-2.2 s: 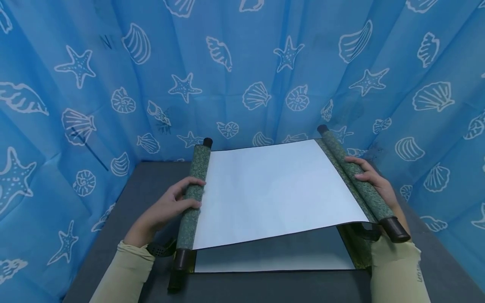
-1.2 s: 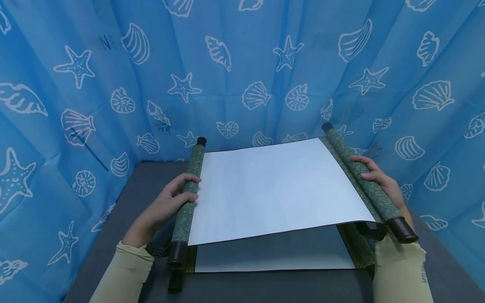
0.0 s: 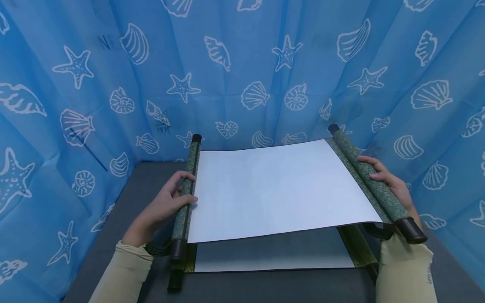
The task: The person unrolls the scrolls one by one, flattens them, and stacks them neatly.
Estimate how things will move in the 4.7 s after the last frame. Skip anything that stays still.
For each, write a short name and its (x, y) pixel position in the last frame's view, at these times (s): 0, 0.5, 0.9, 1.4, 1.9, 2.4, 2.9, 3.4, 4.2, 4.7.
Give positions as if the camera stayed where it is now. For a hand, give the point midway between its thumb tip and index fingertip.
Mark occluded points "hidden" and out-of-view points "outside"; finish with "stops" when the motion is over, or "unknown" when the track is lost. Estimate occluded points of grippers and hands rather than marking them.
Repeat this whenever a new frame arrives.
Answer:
green-bordered white paper scroll: (274, 188) (275, 190) (277, 192) (278, 192) (285, 192) (284, 194) (281, 193) (280, 195) (281, 200) (281, 203)
left hand: (200, 188) (199, 190) (198, 190) (199, 191) (201, 189) (201, 190) (199, 187) (199, 189) (204, 197) (207, 203)
right hand: (368, 163) (374, 168) (376, 170) (375, 170) (384, 173) (376, 171) (370, 168) (368, 167) (367, 167) (364, 168)

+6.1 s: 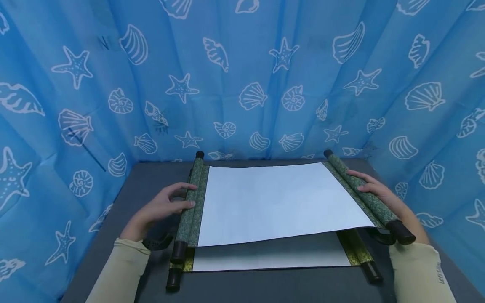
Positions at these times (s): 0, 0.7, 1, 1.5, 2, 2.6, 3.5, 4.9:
green-bordered white paper scroll: (275, 200) (276, 206) (276, 207) (275, 208) (275, 211) (275, 214) (275, 216) (275, 218)

